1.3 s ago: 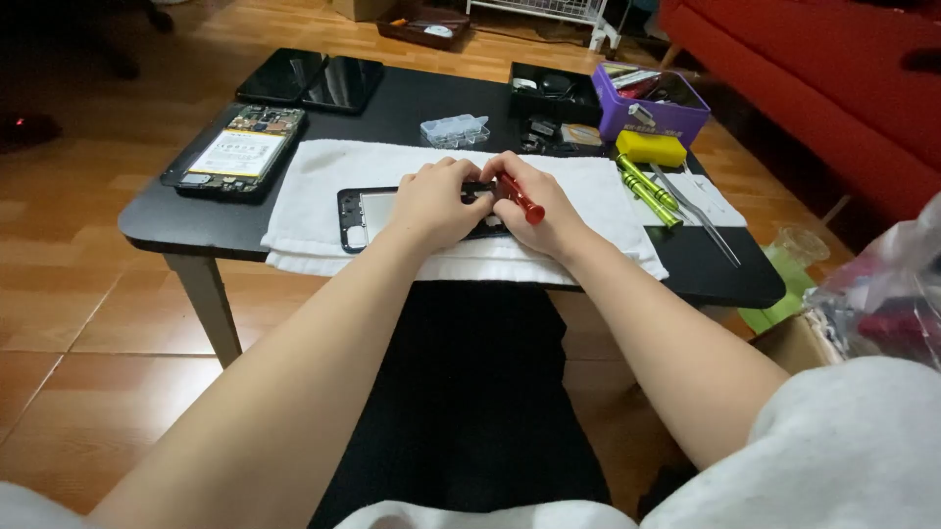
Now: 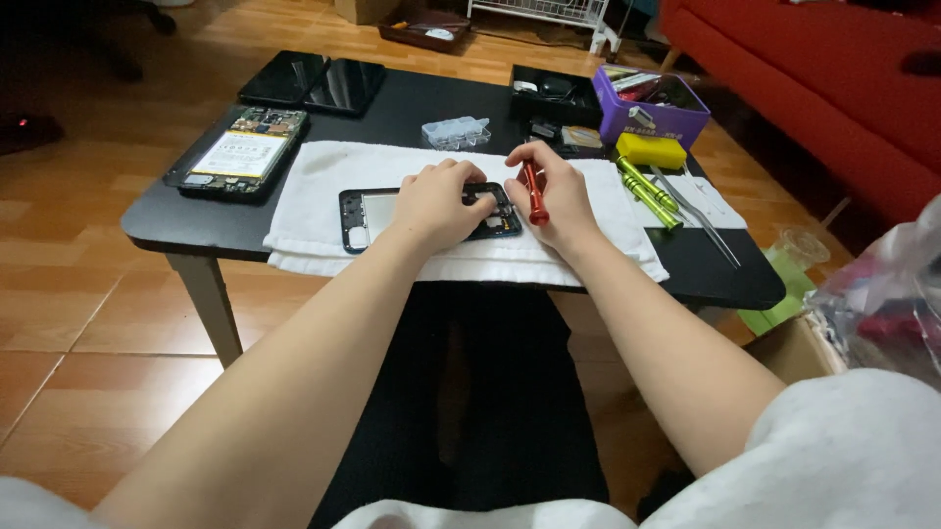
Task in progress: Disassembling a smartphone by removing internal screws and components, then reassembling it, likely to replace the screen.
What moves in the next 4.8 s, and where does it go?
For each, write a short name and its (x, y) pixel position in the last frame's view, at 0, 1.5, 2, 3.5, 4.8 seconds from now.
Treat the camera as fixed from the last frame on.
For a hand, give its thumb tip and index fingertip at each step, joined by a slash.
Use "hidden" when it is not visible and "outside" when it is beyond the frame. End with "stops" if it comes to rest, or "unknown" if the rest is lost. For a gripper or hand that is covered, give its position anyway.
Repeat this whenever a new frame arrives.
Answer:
red screwdriver: (534, 193) (598, 116) (551, 134) (527, 135) (502, 131)
left hand: (492, 199)/(483, 178) (486, 194)/(484, 179) (482, 195)/(483, 179) (492, 200)/(500, 194) (500, 203)/(494, 196)
right hand: (513, 186)/(508, 165) (574, 117)/(575, 108) (518, 144)/(513, 158) (504, 158)/(491, 161) (475, 173)/(489, 163)

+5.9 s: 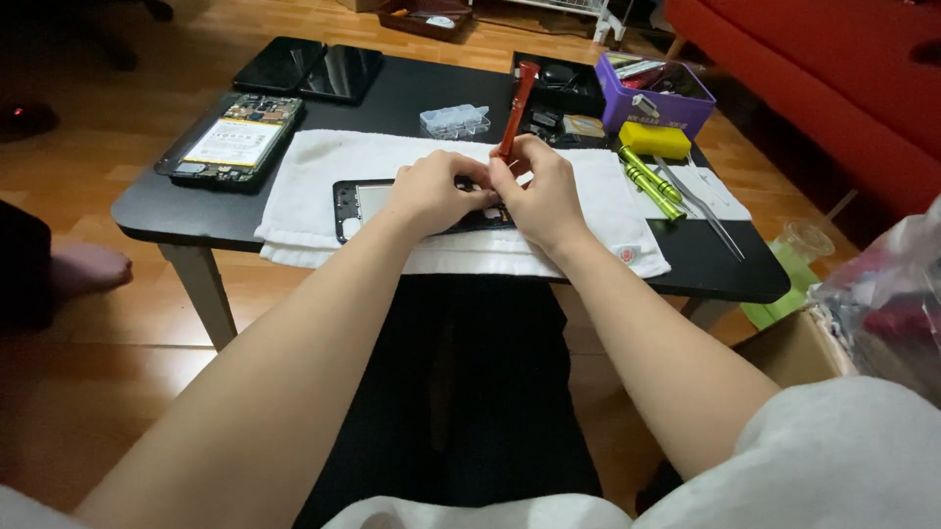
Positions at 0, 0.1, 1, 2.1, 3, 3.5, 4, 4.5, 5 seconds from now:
right hand: (492, 160)/(493, 156) (498, 159)/(490, 148) (486, 174)/(486, 143) (486, 160)/(496, 151) (489, 162)/(495, 142) (486, 160)/(495, 134) (492, 159)/(497, 155) (490, 151)/(500, 140) (499, 155)/(492, 154)

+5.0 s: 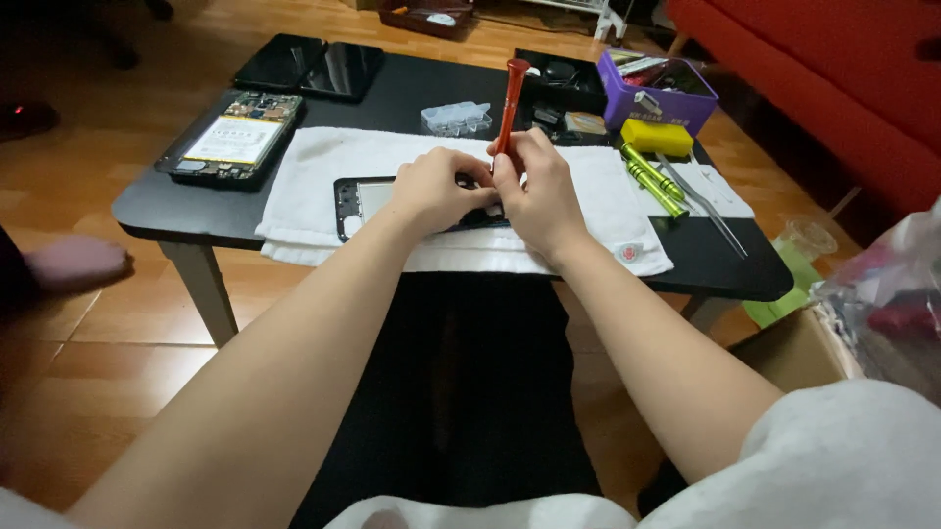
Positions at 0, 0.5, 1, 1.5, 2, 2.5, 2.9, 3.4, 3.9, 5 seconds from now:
red screwdriver: (509, 113) (505, 114) (510, 111) (502, 113) (524, 113) (555, 130) (557, 129) (582, 124) (524, 170) (510, 180)
left hand: (504, 194)/(496, 188) (501, 194)/(496, 189) (496, 195)/(494, 186) (502, 194)/(496, 186) (481, 189)/(496, 189) (471, 185)/(494, 190) (484, 188)/(498, 184) (493, 190)/(498, 182) (487, 171)/(485, 175) (499, 174)/(491, 186)
right hand: (501, 152)/(494, 152) (489, 155)/(490, 145) (501, 155)/(493, 134) (495, 157)/(489, 147) (500, 153)/(507, 148) (523, 165)/(515, 157) (527, 160)/(518, 150) (552, 137)/(547, 128) (502, 168)/(493, 148) (499, 178)/(492, 169)

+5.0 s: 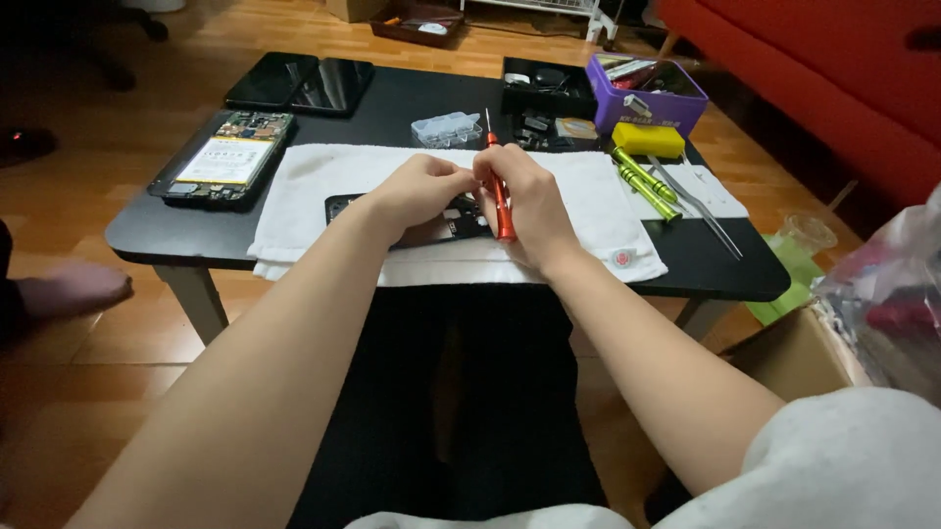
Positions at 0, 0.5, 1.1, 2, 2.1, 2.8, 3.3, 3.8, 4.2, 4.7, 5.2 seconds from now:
red screwdriver: (498, 191) (504, 190) (552, 180) (564, 133) (569, 128) (557, 163) (527, 190) (546, 190) (529, 198) (530, 192) (525, 198)
black phone midframe: (416, 220) (416, 220) (416, 220) (416, 220) (416, 220) (416, 220) (431, 217) (386, 166) (354, 131) (390, 118) (390, 118)
left hand: (487, 186)/(480, 197) (478, 189)/(477, 194) (465, 155)/(469, 156) (437, 130)/(453, 141) (436, 129)/(452, 139) (448, 137)/(459, 141) (450, 253)/(429, 174) (364, 157)/(356, 180) (318, 140)/(307, 124) (346, 86)/(349, 56) (278, 168)/(180, 120)
right hand: (487, 190)/(480, 182) (488, 184)/(485, 174) (515, 172)/(530, 162) (563, 138)/(551, 121) (561, 116)/(555, 113) (526, 150)/(513, 156) (515, 200)/(512, 181) (526, 170)/(521, 168) (517, 187)/(506, 177) (521, 179)/(505, 177) (510, 190)/(500, 186)

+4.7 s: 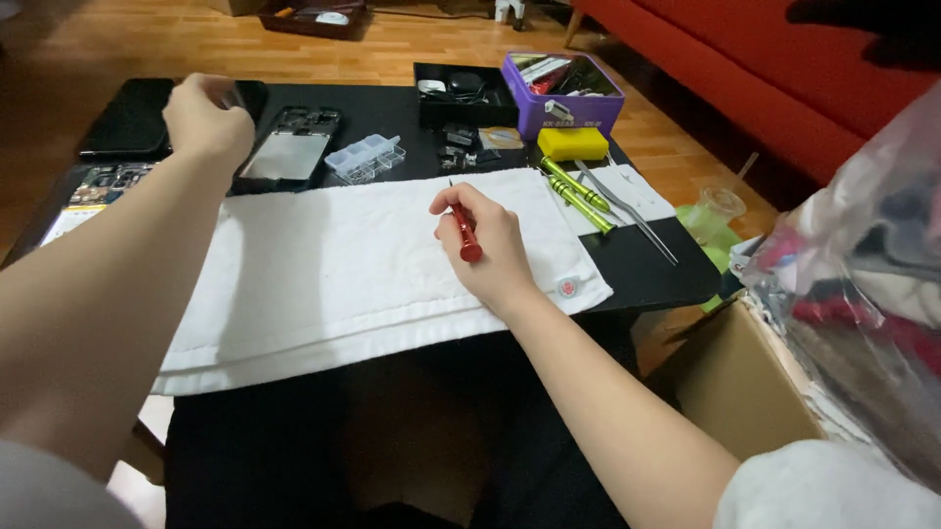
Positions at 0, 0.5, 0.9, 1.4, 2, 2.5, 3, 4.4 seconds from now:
red screwdriver: (465, 232) (460, 239) (461, 238) (439, 227) (306, 188) (349, 164) (351, 152) (369, 131)
black phone midframe: (291, 147) (291, 147) (291, 147) (291, 147) (291, 147) (314, 152) (331, 125) (384, 108)
opened phone with exposed battery: (88, 206) (88, 206) (53, 247) (46, 199) (176, 89) (257, 85) (263, 82) (305, 102)
left hand: (234, 124)/(231, 87) (162, 243)/(11, 200) (113, 259)/(21, 266) (104, 217)/(12, 225) (215, 92)/(175, 135) (285, 75)/(237, 99) (301, 77)/(266, 108) (346, 117)/(285, 109)
right hand: (453, 220)/(435, 219) (443, 232)/(431, 229) (446, 235)/(430, 232) (410, 223)/(403, 218) (312, 186)/(285, 181) (337, 172)/(337, 164) (357, 163)/(342, 140) (360, 116)/(379, 120)

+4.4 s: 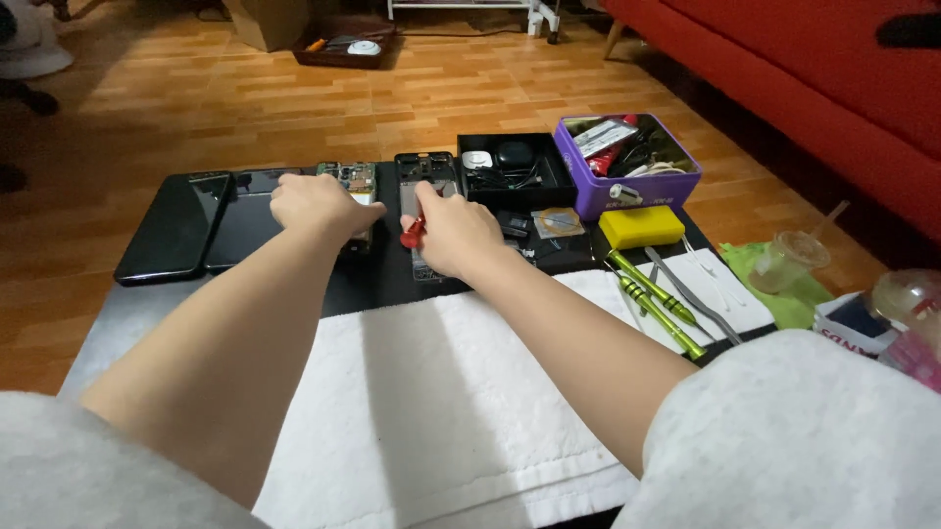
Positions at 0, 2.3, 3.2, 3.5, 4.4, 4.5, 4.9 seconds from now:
red screwdriver: (415, 232) hidden hidden outside (462, 321) (462, 319) (504, 326)
opened phone with exposed battery: (346, 198) (372, 304) (427, 372) (428, 363) (406, 378) (404, 381) (413, 379)
left hand: (388, 206)/(324, 198) (355, 308)/(351, 270) (423, 424)/(416, 302) (412, 423)/(395, 311) (402, 390)/(368, 350) (401, 401)/(363, 357) (401, 403)/(361, 358)

